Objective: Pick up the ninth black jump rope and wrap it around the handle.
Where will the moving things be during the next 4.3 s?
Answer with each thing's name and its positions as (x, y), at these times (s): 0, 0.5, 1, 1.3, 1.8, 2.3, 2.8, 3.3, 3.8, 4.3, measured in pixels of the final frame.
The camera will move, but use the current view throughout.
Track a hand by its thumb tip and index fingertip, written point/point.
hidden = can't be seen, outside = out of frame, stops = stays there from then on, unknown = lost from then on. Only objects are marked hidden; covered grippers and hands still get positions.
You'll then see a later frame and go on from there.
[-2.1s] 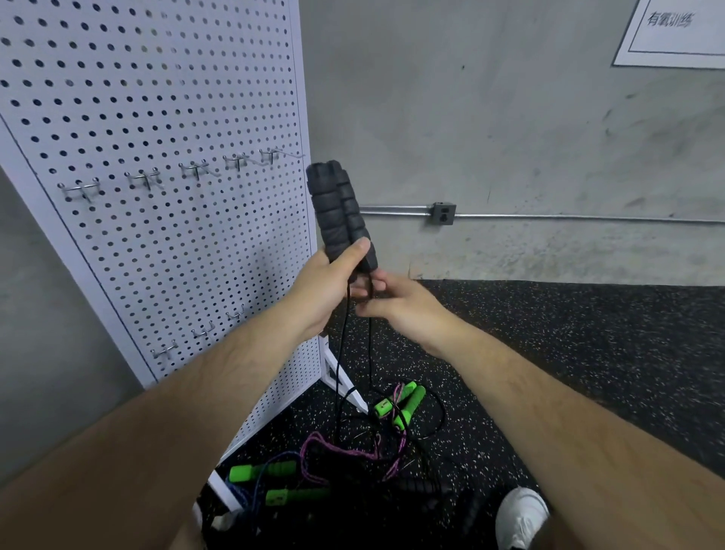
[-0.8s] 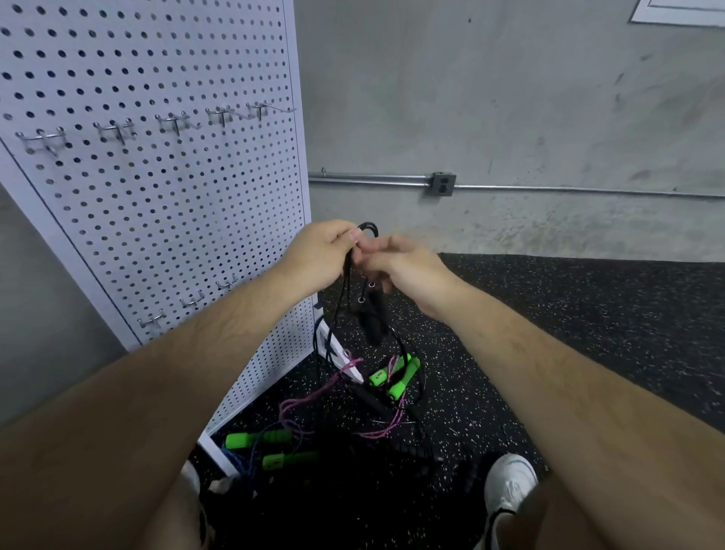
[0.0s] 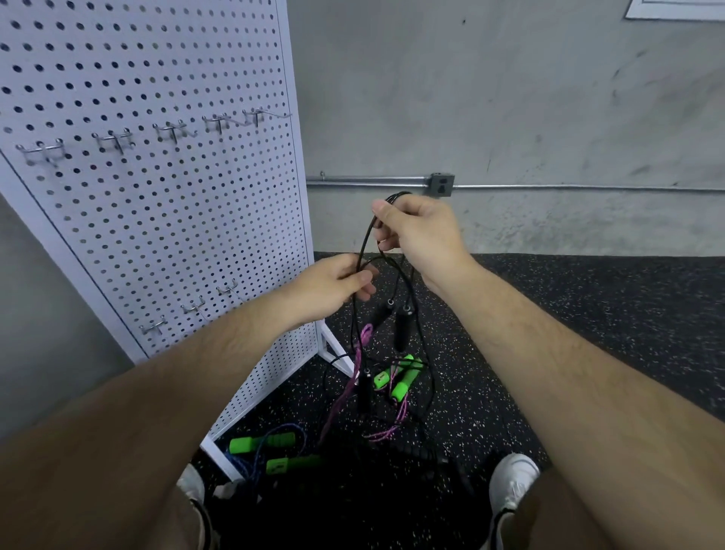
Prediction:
black jump rope with foam handles: (399, 323) (405, 337) (414, 326) (379, 250) (345, 374) (341, 408) (354, 388) (335, 422) (331, 412) (352, 380)
left hand: (370, 272)/(378, 271) (358, 243)/(370, 262) (380, 264)/(386, 273) (359, 249)/(367, 262) (358, 246)/(354, 248) (353, 239)/(363, 245) (356, 210)/(364, 230) (355, 238)/(363, 252) (355, 231)/(363, 248) (337, 188)/(356, 201)
right hand: (376, 204)/(380, 226) (402, 202)/(398, 220) (396, 209)/(396, 226) (378, 274)/(377, 275) (382, 219)/(378, 241) (406, 223)/(395, 241) (368, 271)/(362, 251) (369, 219)/(363, 230) (365, 239)/(360, 237) (339, 263)/(345, 270)

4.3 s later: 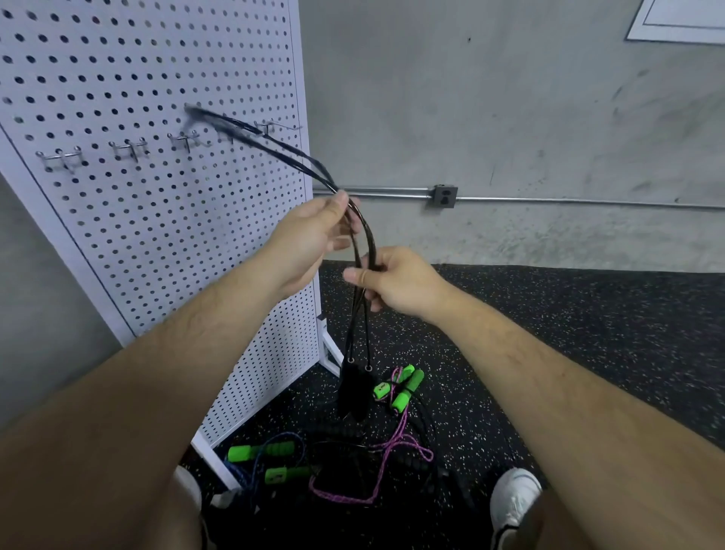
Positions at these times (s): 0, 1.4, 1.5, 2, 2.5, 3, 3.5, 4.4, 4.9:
black jump rope with foam handles: (356, 389) (337, 346) (334, 344) (342, 331) (346, 310) (346, 279) (355, 273) (353, 262) (333, 239)
left hand: (346, 199)/(364, 212) (346, 223)/(358, 238) (346, 226)/(355, 245) (372, 274)/(366, 241) (366, 263)/(370, 213) (343, 226)/(353, 217) (365, 288)/(357, 227) (357, 287)/(349, 230) (344, 265)/(328, 206)
right hand: (346, 272)/(351, 280) (340, 275)/(346, 283) (344, 271)/(354, 281) (358, 250)/(366, 263) (367, 232)/(366, 250) (322, 322)/(357, 240) (369, 307)/(366, 246) (362, 286)/(377, 242) (343, 272)/(376, 215)

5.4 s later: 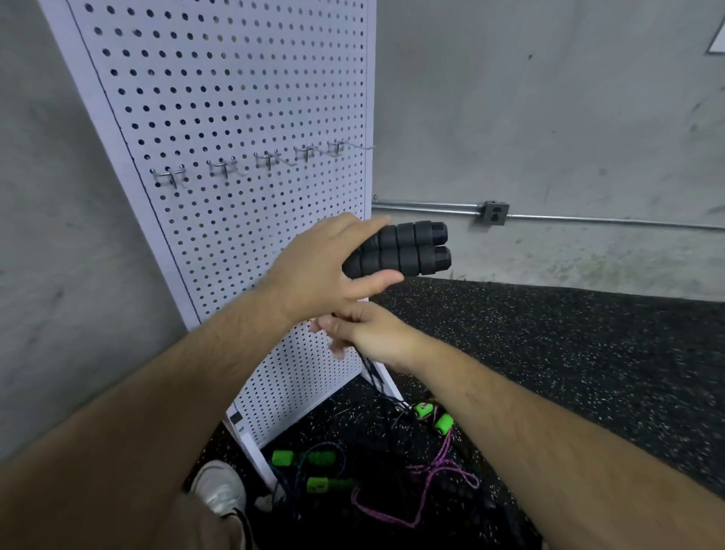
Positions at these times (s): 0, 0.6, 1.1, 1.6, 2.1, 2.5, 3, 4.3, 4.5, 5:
black jump rope with foam handles: (385, 251) (363, 284) (378, 284) (377, 292) (404, 310) (396, 266) (389, 274) (394, 261) (386, 262) (422, 324)
left hand: (394, 274)/(385, 217) (371, 305)/(370, 252) (384, 309)/(378, 251) (387, 314)/(373, 283) (415, 335)/(401, 302) (415, 294)/(388, 262) (396, 300)/(373, 265) (394, 289)/(378, 241) (385, 286)/(369, 245) (422, 347)/(421, 298)
right hand: (321, 321)/(314, 331) (416, 287)/(418, 309) (414, 288)/(416, 296) (433, 278)/(437, 285) (445, 256)/(443, 266) (416, 291)/(413, 316) (440, 284)/(447, 306) (417, 306)/(416, 333) (432, 294)/(435, 319) (458, 274)/(458, 277)

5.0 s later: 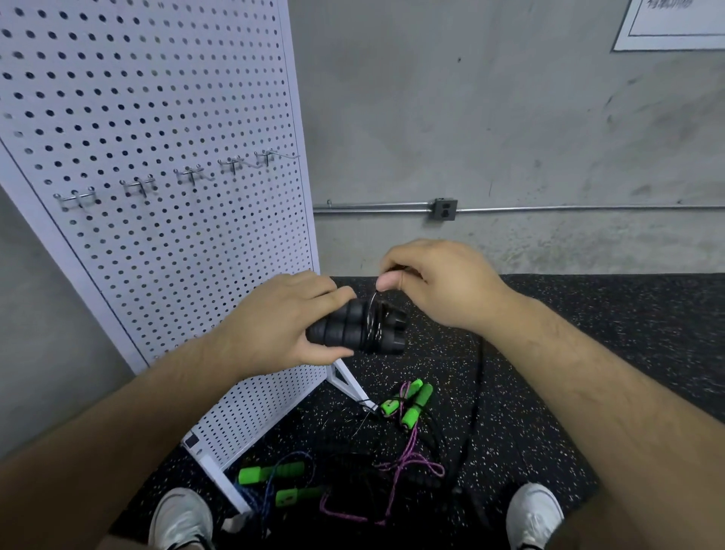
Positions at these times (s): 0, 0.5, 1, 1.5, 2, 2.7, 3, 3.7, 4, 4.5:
black jump rope with foam handles: (349, 325) (350, 287) (306, 277) (334, 323) (343, 293) (291, 282) (329, 324) (340, 290) (322, 276) (336, 330)
left hand: (351, 347)/(349, 300) (347, 324)/(350, 263) (306, 302)/(304, 249) (326, 346)/(341, 294) (341, 331)/(345, 263) (289, 307)/(291, 261) (324, 349)/(334, 307) (338, 325)/(335, 271) (319, 309)/(311, 265) (333, 352)/(337, 310)
right hand: (374, 274)/(380, 276) (377, 293)/(374, 311) (339, 316)/(356, 337) (359, 277)/(372, 278) (373, 289)/(374, 294) (325, 315)/(336, 336) (371, 271)/(377, 280) (358, 323)/(363, 347) (318, 361)/(339, 379) (351, 308)/(359, 316)

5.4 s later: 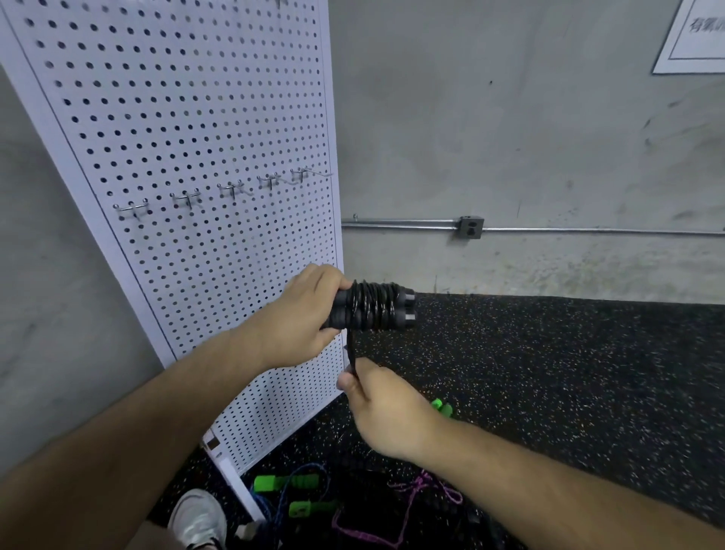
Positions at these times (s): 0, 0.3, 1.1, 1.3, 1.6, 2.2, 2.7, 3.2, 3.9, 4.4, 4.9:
black jump rope with foam handles: (359, 307) (353, 312) (405, 371) (419, 351) (371, 274) (353, 246) (347, 252) (355, 251) (367, 249) (361, 250) (365, 264)
left hand: (341, 327)/(348, 293) (335, 329)/(343, 297) (378, 383)/(392, 346) (402, 382)/(402, 322) (369, 307)/(342, 263) (357, 270)/(366, 221) (343, 255)/(346, 216) (343, 255)/(347, 217) (353, 252)/(356, 215) (363, 285)/(353, 214) (370, 301)/(356, 228)
right hand: (337, 372)/(346, 387) (316, 383)/(344, 408) (415, 287)/(409, 291) (421, 304)/(413, 302) (360, 316)/(356, 343) (367, 295)/(378, 265) (389, 258)/(394, 236) (382, 280)/(380, 212) (385, 281)/(388, 292) (377, 282)/(380, 295) (395, 285)/(386, 281)

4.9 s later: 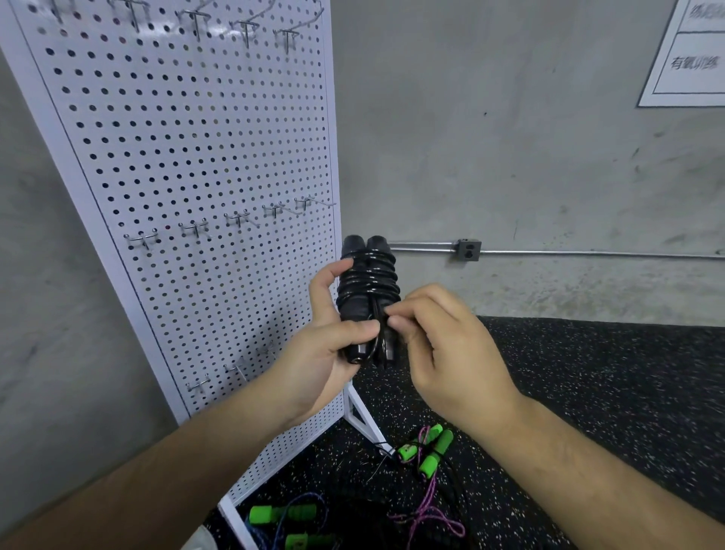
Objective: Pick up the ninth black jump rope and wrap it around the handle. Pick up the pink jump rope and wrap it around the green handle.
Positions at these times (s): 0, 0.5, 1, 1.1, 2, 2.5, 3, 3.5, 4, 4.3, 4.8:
black jump rope with foam handles: (369, 295) (369, 290) (359, 276) (351, 276) (348, 283) (360, 295) (345, 312) (337, 354) (324, 461) (319, 534) outside
left hand: (374, 332)/(360, 260) (369, 336)/(363, 259) (359, 312)/(349, 244) (353, 310)/(343, 243) (354, 309)/(339, 251) (366, 326)/(358, 266) (361, 351)/(352, 281) (338, 374)/(321, 311) (324, 502)/(322, 443) outside/(315, 514) outside
right hand: (398, 316)/(390, 311) (388, 323)/(389, 323) (385, 321)/(380, 291) (389, 325)/(386, 299) (389, 320)/(379, 305) (375, 318)/(371, 318) (372, 315)/(360, 301) (335, 380)/(350, 331) (320, 475)/(338, 417) outside/(332, 534) outside

